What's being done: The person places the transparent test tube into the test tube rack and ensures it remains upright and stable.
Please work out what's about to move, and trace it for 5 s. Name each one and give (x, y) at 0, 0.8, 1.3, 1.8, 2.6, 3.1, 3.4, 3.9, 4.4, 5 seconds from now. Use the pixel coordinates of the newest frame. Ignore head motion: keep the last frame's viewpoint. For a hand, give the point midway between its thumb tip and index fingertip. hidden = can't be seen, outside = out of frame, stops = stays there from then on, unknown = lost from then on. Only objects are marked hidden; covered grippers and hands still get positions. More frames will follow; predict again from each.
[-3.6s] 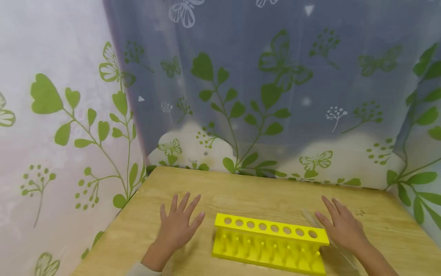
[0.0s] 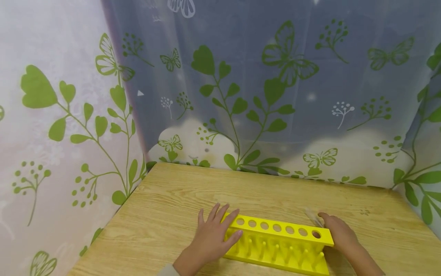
transparent test tube: (333, 239) (333, 238) (333, 238) (331, 231) (328, 211) (330, 202) (328, 199) (325, 197) stops

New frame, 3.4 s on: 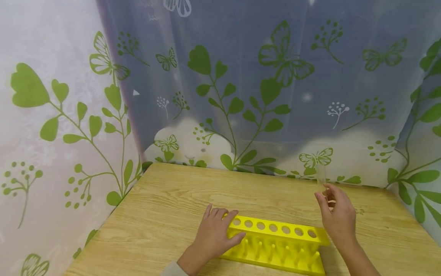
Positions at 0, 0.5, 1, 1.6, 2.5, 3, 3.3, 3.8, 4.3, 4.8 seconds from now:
transparent test tube: (324, 199) (321, 196) (320, 196) (318, 195) (317, 195) (317, 194) (315, 194) (315, 197) (313, 198) (310, 198)
right hand: (314, 186) (311, 184) (311, 184) (310, 185) (310, 185) (309, 186) (308, 187) (308, 187) (305, 189) (303, 191)

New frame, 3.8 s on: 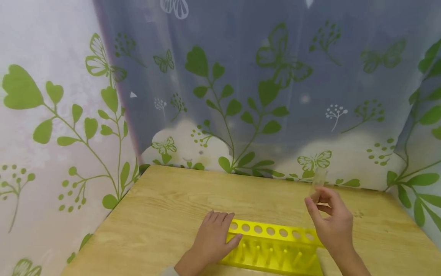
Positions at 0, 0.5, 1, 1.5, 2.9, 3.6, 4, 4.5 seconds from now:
transparent test tube: (313, 200) (311, 201) (308, 201) (306, 202) (305, 208) stops
right hand: (305, 190) (303, 192) (301, 194) (298, 196) (298, 198) stops

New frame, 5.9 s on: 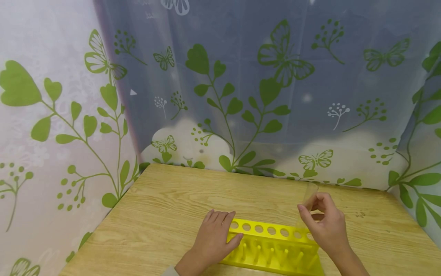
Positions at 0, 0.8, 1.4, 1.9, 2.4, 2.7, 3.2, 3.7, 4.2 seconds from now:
transparent test tube: (304, 212) (304, 212) (303, 214) (302, 216) (301, 218) (302, 218) (301, 221) stops

